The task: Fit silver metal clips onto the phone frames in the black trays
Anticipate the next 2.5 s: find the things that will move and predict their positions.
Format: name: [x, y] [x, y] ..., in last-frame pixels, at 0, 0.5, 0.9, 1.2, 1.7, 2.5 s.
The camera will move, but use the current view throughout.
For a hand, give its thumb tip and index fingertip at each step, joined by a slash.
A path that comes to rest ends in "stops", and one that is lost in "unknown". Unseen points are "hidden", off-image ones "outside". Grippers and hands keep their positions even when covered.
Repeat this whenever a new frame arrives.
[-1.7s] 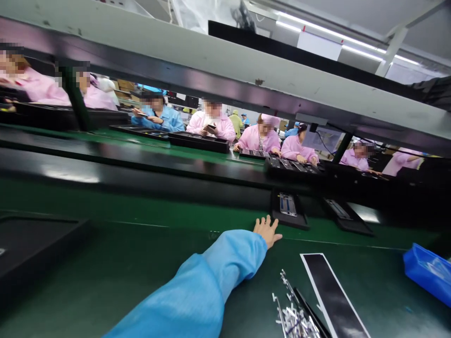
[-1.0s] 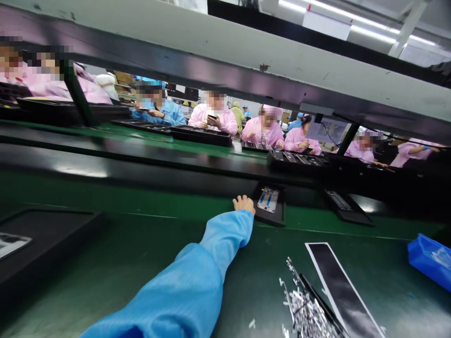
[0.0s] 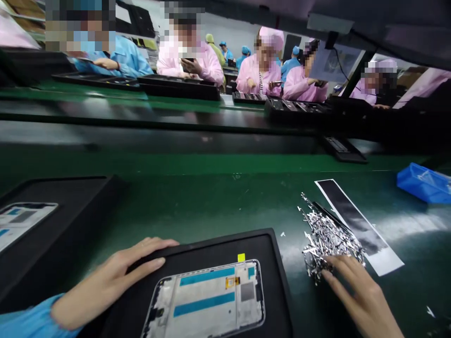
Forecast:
black tray with phone frame: [204, 299] [220, 302] [217, 299] [224, 300] stops
small silver metal clip: hidden hidden hidden [330, 232] [321, 249] [314, 247]
left hand: [168, 258]/[181, 248] [190, 250]/[196, 246] [185, 248]/[188, 246] [244, 251]/[245, 251] [321, 253]/[321, 256] [317, 245]/[316, 247]
right hand: [328, 275]/[325, 260] [322, 254]/[320, 261] [309, 232]/[308, 242] [336, 234]/[333, 232] [332, 245]/[327, 244] [313, 255]/[309, 252]

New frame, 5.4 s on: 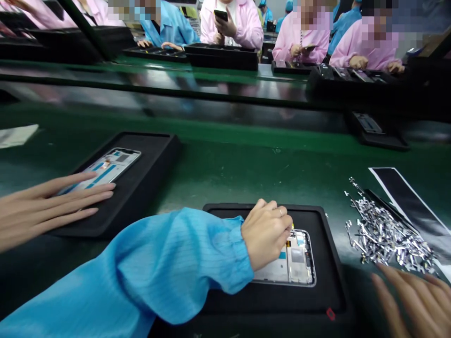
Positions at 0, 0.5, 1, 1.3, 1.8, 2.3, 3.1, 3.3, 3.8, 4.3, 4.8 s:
right hand: [371, 291]/[368, 271] [311, 275]/[293, 249] [308, 274]/[291, 248] [312, 277]/[294, 254] [309, 274]/[292, 251] [308, 273]/[291, 250] [312, 275]/[293, 250] [313, 274]/[294, 249] [312, 272]/[295, 254] [309, 269]/[292, 248] [311, 272]/[292, 250]

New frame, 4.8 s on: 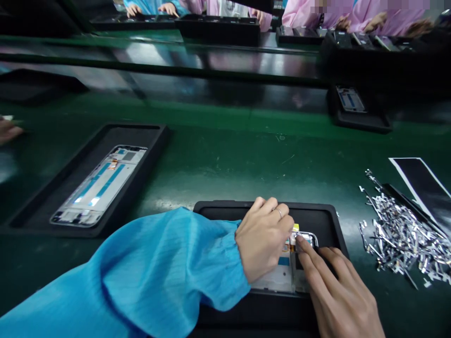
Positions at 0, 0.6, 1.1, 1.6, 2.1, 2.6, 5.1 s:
black tray with phone frame: [357, 106] [357, 106] [357, 106] [357, 106] [357, 106] [357, 106] [329, 95]
left hand: [293, 229]/[288, 237] [283, 227]/[279, 236] [276, 229]/[274, 234] [270, 230]/[269, 234] [272, 232]/[271, 238] [271, 228]/[270, 233] [301, 120]/[293, 115]
right hand: [319, 283]/[297, 256] [311, 279]/[293, 249] [309, 279]/[283, 253] [303, 273]/[281, 248] [302, 274]/[282, 248] [298, 274]/[279, 251] unknown

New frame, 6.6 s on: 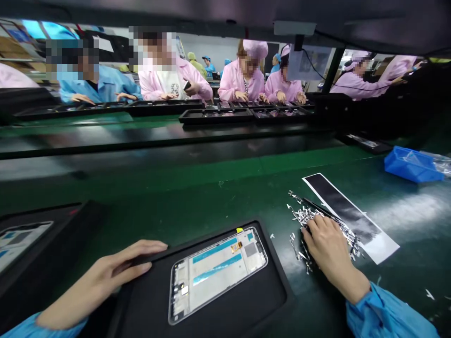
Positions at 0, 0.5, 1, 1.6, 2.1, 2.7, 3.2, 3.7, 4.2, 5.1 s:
small silver metal clip: hidden hidden hidden [309, 225] [305, 229] [310, 235] [296, 236] [301, 241] [287, 261] [269, 277]
left hand: [156, 256]/[168, 248] [266, 238]/[269, 241] [301, 230]/[300, 232] [302, 226]/[304, 218] [301, 229]/[303, 235] [308, 235]/[308, 239] [297, 224]/[296, 226] [304, 233]/[305, 236] [296, 263]/[288, 266] [274, 278]/[266, 289]
right hand: [305, 227]/[309, 233] [311, 225]/[315, 231] [310, 226]/[316, 234] [316, 225]/[314, 226] [309, 228]/[305, 228] [313, 230]/[313, 238] unknown

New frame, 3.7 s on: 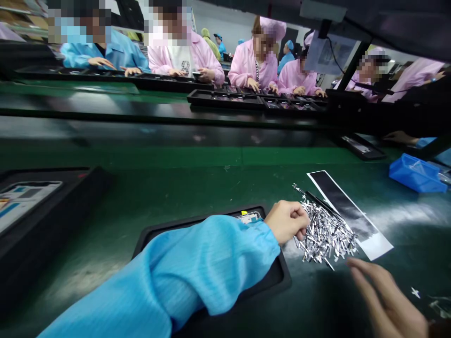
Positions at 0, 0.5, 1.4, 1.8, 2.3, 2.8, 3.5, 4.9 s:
small silver metal clip: [303, 230] [291, 244] [274, 256] [253, 237] hidden hidden hidden hidden
left hand: [306, 224]/[307, 226] [302, 246]/[293, 249] [280, 257]/[272, 265] [252, 228]/[253, 241] [234, 215]/[236, 221] [244, 226]/[243, 233] [246, 224]/[245, 230] [246, 228]/[245, 232]
right hand: [354, 286]/[351, 267] [297, 267]/[292, 277] [284, 281]/[278, 299] [283, 272]/[278, 269] [252, 259]/[242, 254] [253, 275]/[240, 276] [263, 258]/[252, 248] [265, 260]/[250, 242]

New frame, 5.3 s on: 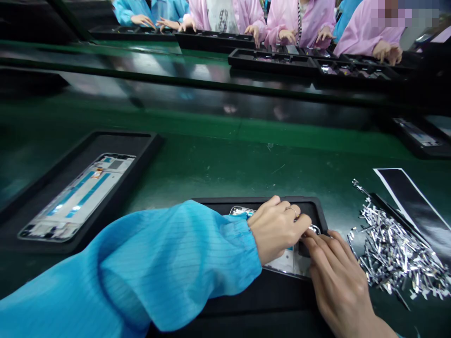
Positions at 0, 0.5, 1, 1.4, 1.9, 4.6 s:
left hand: [294, 224]/[300, 226] [295, 218]/[293, 226] [290, 216]/[286, 223] [285, 217]/[285, 220] [278, 213]/[276, 217] [354, 153]/[351, 142]
right hand: [320, 263]/[301, 240] [320, 263]/[302, 238] [312, 262]/[295, 238] [311, 262]/[292, 236] [311, 262]/[291, 236] unknown

